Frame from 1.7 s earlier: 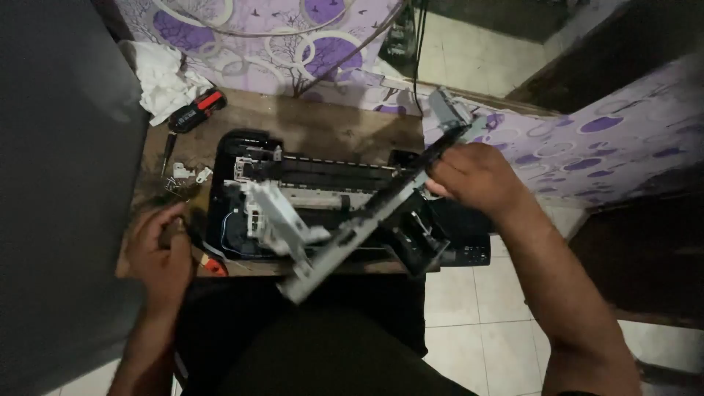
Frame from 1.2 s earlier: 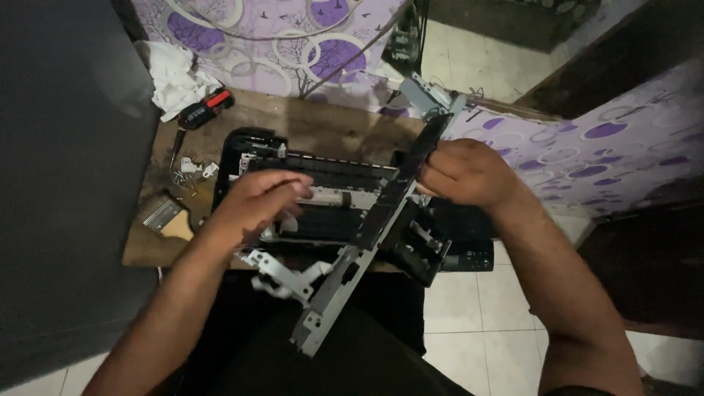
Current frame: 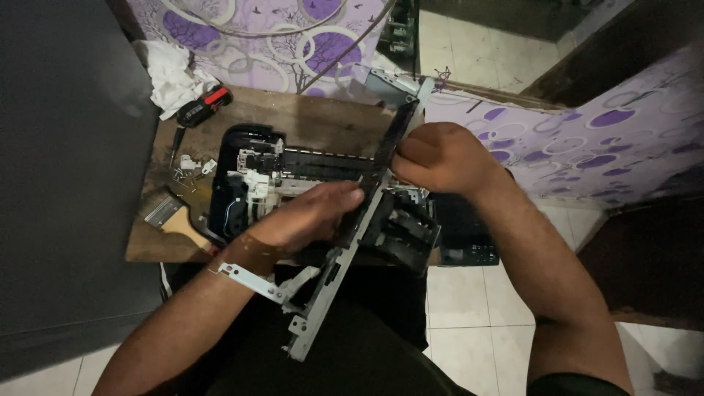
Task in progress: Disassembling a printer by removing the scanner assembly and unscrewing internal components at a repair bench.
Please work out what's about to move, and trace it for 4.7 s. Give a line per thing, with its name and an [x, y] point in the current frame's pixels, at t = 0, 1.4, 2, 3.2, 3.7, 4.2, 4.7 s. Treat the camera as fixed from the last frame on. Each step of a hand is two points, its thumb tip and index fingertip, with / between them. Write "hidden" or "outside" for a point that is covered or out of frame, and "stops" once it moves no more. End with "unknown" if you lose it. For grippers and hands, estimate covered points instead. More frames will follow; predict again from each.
metal printer carriage rail assembly: [368, 215] [358, 216] [332, 196] [338, 192] [340, 196] [337, 200] [347, 192]
left hand: [351, 193]/[367, 189] [279, 200]/[312, 195] [254, 255]/[196, 178] [236, 179]/[231, 162] [209, 178]/[207, 170] [188, 185]/[181, 168] [194, 166]/[192, 157]
right hand: [391, 155]/[397, 157] [422, 179]/[424, 171] [430, 162]/[427, 158] [411, 176]/[449, 183] [403, 183]/[402, 176] [398, 179]/[404, 177] [627, 114]/[621, 61]

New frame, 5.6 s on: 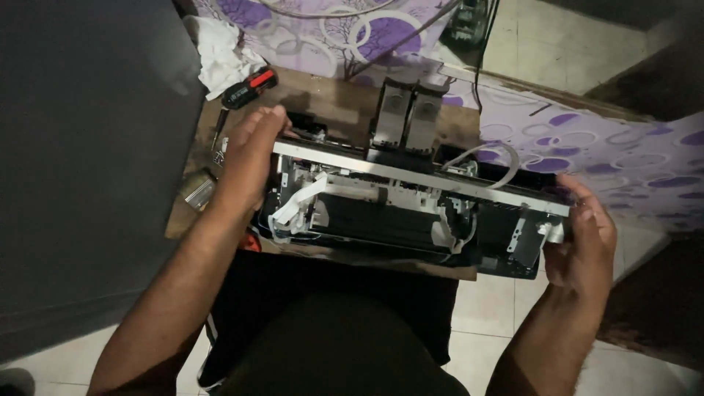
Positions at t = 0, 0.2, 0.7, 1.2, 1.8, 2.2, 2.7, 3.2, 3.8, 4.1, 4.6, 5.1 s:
metal printer carriage rail assembly: [412, 176] [410, 174] [408, 172] [404, 158] [387, 154] [375, 153] [368, 152] [365, 154] [360, 150] [363, 154] [366, 147] [372, 141]
left hand: [279, 111]/[287, 129] [273, 109]/[285, 128] [279, 167]/[289, 120] [281, 127]/[280, 114] [282, 120]/[283, 118] [272, 124]/[276, 121] [265, 125]/[270, 123] [270, 120]/[268, 122] [264, 120]/[260, 131] [264, 125]/[260, 138] [261, 116]/[263, 120] [194, 101]/[240, 91]
right hand: [583, 209]/[562, 179] [577, 204]/[553, 185] [582, 199]/[556, 190] [573, 177]/[543, 181] [525, 172]/[510, 193] [512, 168]/[499, 193] [503, 166]/[488, 185] [490, 168]/[485, 174] [487, 163]/[477, 184] [486, 167]/[488, 191] [508, 165]/[478, 172] [521, 180]/[502, 176]

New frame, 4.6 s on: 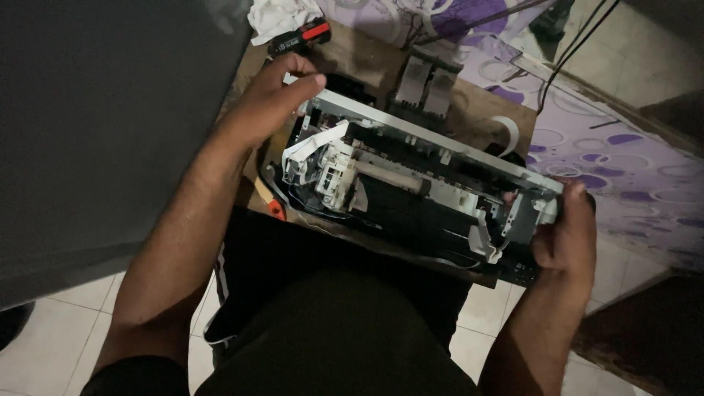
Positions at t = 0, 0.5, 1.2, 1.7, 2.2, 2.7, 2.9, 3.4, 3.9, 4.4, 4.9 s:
metal printer carriage rail assembly: [424, 134] [438, 132] [463, 122] [464, 131] [467, 132] [435, 146] [431, 144] [415, 148] [406, 151] [416, 142] [418, 148]
left hand: [320, 79]/[317, 83] [257, 49]/[301, 45] [302, 172]/[289, 158] [309, 171]/[307, 153] [296, 171]/[286, 163] [290, 187]/[310, 159] [291, 171]/[308, 152] [287, 152]/[277, 173] [293, 153]/[284, 181] [307, 145]/[304, 153] [315, 155]/[314, 150]
right hand: [576, 185]/[532, 183] [586, 204]/[562, 195] [608, 217]/[583, 200] [608, 223]/[581, 205] [608, 222]/[583, 209] [582, 210]/[552, 196] [574, 205]/[546, 196] [569, 197]/[521, 197] [559, 197]/[517, 189] [562, 192]/[528, 178] [558, 196]/[513, 198]

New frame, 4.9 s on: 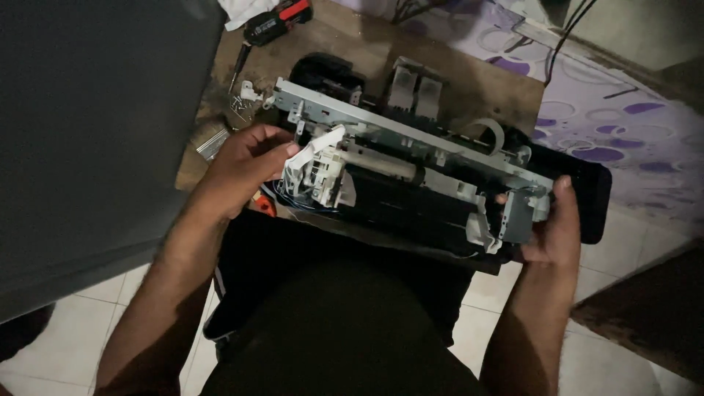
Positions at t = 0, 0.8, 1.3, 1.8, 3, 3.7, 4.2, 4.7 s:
metal printer carriage rail assembly: [409, 134] [410, 138] [405, 138] [402, 137] [404, 141] [409, 146] [413, 144] [431, 146]
left hand: [296, 149]/[297, 143] [296, 141]/[291, 137] [293, 146]/[293, 138] [295, 149]/[299, 143] [287, 151]/[289, 135] [270, 165]/[274, 141] [269, 169]/[271, 138] [292, 163]/[298, 153]
right hand: [564, 179]/[516, 181] [567, 166]/[540, 172] [559, 182]/[526, 187] [547, 178]/[522, 182] [550, 176]/[529, 167] [567, 186]/[550, 170] [577, 192]/[556, 178] [598, 192]/[571, 185]

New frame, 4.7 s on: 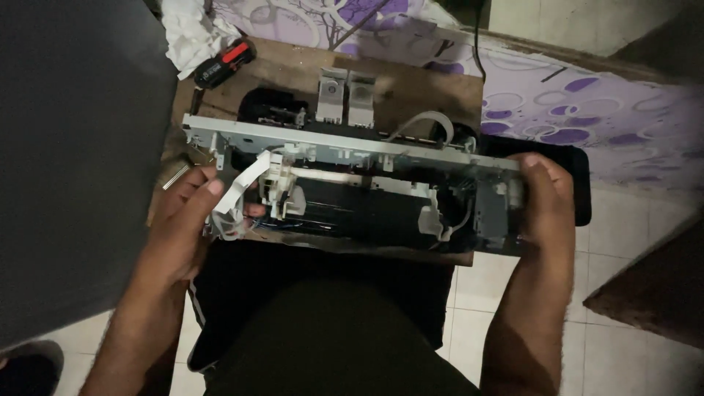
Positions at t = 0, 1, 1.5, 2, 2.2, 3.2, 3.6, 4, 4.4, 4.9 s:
metal printer carriage rail assembly: [354, 147] [358, 163] [357, 150] [346, 144] [345, 154] [343, 148] [342, 123] [338, 130] [331, 138] [332, 142]
left hand: [224, 181]/[237, 173] [246, 210]/[254, 187] [241, 205]/[254, 191] [239, 204]/[245, 184] [246, 216]/[247, 185] [246, 200]/[252, 184] [237, 170]/[245, 156] [240, 166]/[249, 156] [241, 172]/[230, 151] [243, 162]/[240, 157]
right hand: [522, 165]/[501, 164] [551, 167]/[529, 161] [594, 152]/[553, 139] [458, 171]/[432, 149] [455, 162]/[419, 163] [461, 193]/[410, 182] [562, 173]/[567, 149] [489, 151]/[488, 145] [476, 158]/[468, 156] [470, 166]/[462, 160]

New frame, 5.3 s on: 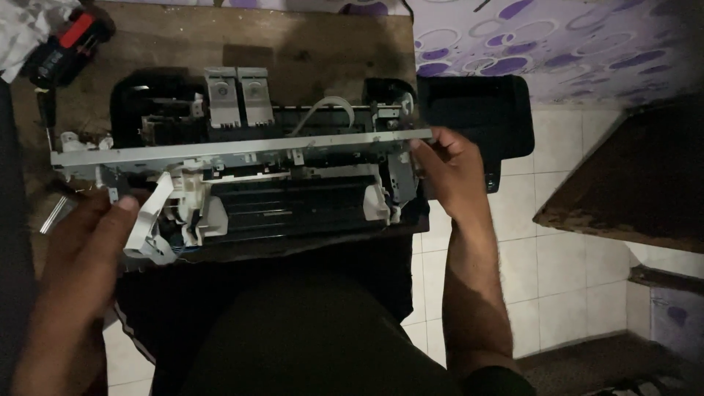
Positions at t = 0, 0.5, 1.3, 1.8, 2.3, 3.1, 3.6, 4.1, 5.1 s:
metal printer carriage rail assembly: [249, 147] [252, 149] [252, 152] [253, 152] [254, 153] [255, 153] [258, 155] [261, 157] [267, 158]
left hand: [131, 195]/[151, 199] [136, 195]/[149, 191] [132, 204]/[151, 200] [134, 203]/[141, 219] [132, 199]/[144, 206] [125, 208]/[141, 216] [123, 211]/[134, 227] [115, 211]/[124, 235] [135, 208]/[154, 223]

